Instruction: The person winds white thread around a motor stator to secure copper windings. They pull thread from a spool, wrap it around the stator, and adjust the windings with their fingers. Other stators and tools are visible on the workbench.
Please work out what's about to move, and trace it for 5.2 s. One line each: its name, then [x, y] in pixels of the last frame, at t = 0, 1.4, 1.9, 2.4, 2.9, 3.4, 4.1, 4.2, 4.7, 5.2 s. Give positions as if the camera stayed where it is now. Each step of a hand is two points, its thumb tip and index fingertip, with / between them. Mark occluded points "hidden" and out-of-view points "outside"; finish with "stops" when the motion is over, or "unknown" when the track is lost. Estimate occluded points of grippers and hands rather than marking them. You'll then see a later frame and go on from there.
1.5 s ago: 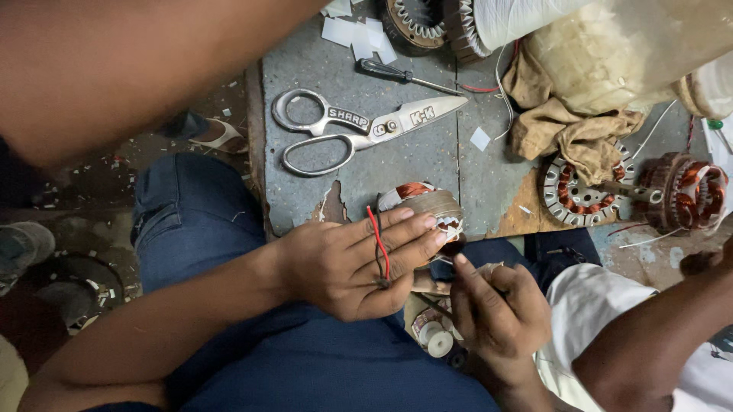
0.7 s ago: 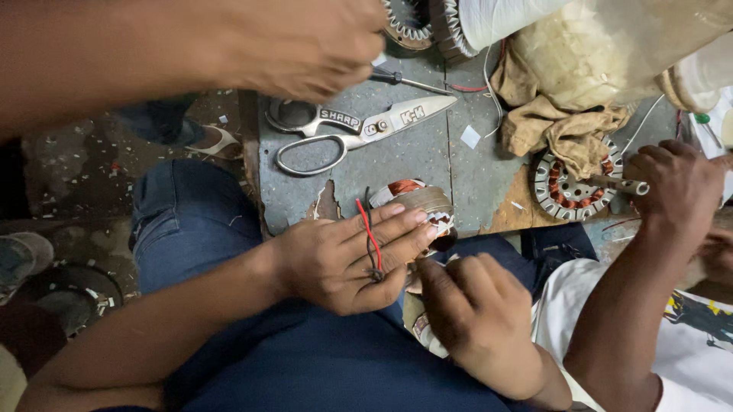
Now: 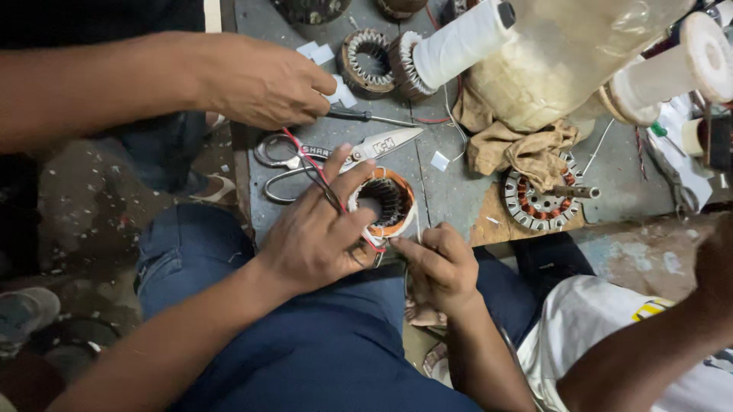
small copper-wound stator with red and black leads: [380, 205] [384, 201] [382, 206] [382, 205] [377, 199] [377, 203] [396, 222] [394, 220] [400, 218] [384, 197]
length of white binding thread: [417, 227] [376, 272] [426, 266] [415, 251] [390, 252] [396, 291] hidden hidden hidden [390, 214]
left hand: [374, 242]/[367, 213] [374, 252]/[393, 234] [371, 256]/[392, 239] [382, 254]/[394, 230] [371, 239]/[371, 213] [368, 242]/[367, 224] [381, 267]/[399, 254] [380, 267]/[396, 253] [384, 263]/[403, 247] [409, 223]/[420, 202]
right hand: [411, 255]/[401, 243] [433, 298]/[445, 290] [455, 297]/[435, 295] [482, 286]/[454, 293] [456, 282]/[432, 292] [451, 309]/[436, 305] [448, 264]/[456, 260] [439, 258]/[448, 254] [420, 261]/[417, 250] [385, 262]/[382, 256]

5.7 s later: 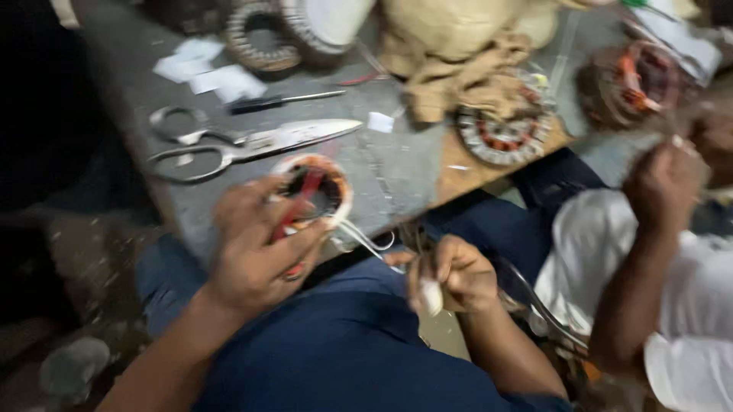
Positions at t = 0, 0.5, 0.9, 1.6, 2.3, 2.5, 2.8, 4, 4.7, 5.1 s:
small copper-wound stator with red and black leads: [312, 195] [322, 203] [319, 209] [313, 205] [327, 208] [335, 222] [349, 217] [337, 218] [338, 211] [338, 208]
length of white binding thread: [366, 241] [373, 251] [365, 251] [361, 241] [394, 274] [379, 282] [398, 259] [375, 269] hidden hidden
left hand: [312, 243]/[318, 230] [327, 249]/[334, 238] [327, 250]/[334, 238] [335, 247]/[329, 226] [333, 254]/[319, 233] [338, 264]/[328, 244] [344, 263]/[332, 252] [334, 263]/[317, 253] stops
right hand: [443, 277]/[435, 278] [415, 264]/[421, 250] [368, 264]/[366, 255] [436, 267]/[418, 277] [464, 280]/[454, 278] [448, 289]/[443, 274] [452, 274]/[456, 267] [369, 260]/[362, 241] [402, 238]/[398, 230] [397, 241]/[391, 231]

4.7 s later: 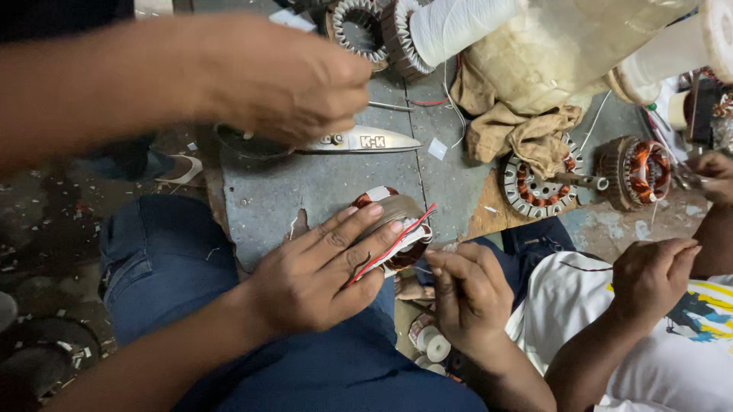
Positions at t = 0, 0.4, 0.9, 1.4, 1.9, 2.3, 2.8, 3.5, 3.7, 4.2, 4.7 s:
small copper-wound stator with red and black leads: [393, 228] [393, 224] [386, 219] [382, 206] [380, 204] [379, 211] [382, 212] [389, 208] [385, 209] [400, 228] [417, 237]
length of white binding thread: hidden hidden hidden [380, 260] [384, 258] [386, 251] [421, 258] [391, 269] [384, 261] [398, 276] [429, 254]
left hand: [375, 277]/[363, 267] [378, 276]/[364, 265] [376, 259]/[361, 243] [371, 255]/[389, 226] [375, 252]/[391, 233] [373, 261]/[395, 237] [380, 258]/[397, 237] [384, 246]/[383, 231] [381, 249]/[377, 227] [387, 267]/[387, 240] [399, 283]/[415, 258]
right hand: [438, 264]/[439, 257] [429, 265]/[429, 255] [415, 263]/[411, 250] [387, 255]/[394, 251] [409, 313]/[412, 309] [384, 275]/[411, 257] [492, 281]/[469, 299] [467, 288]/[453, 300] [448, 277]/[442, 272] [444, 291]/[442, 288] [435, 261]/[444, 255]

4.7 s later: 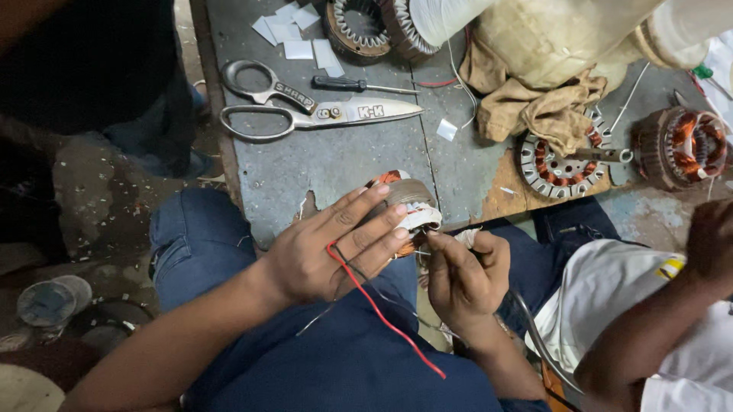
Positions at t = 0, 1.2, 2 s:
right hand: [434, 240]/[440, 233] [413, 248]/[418, 238] [406, 254]/[391, 231]

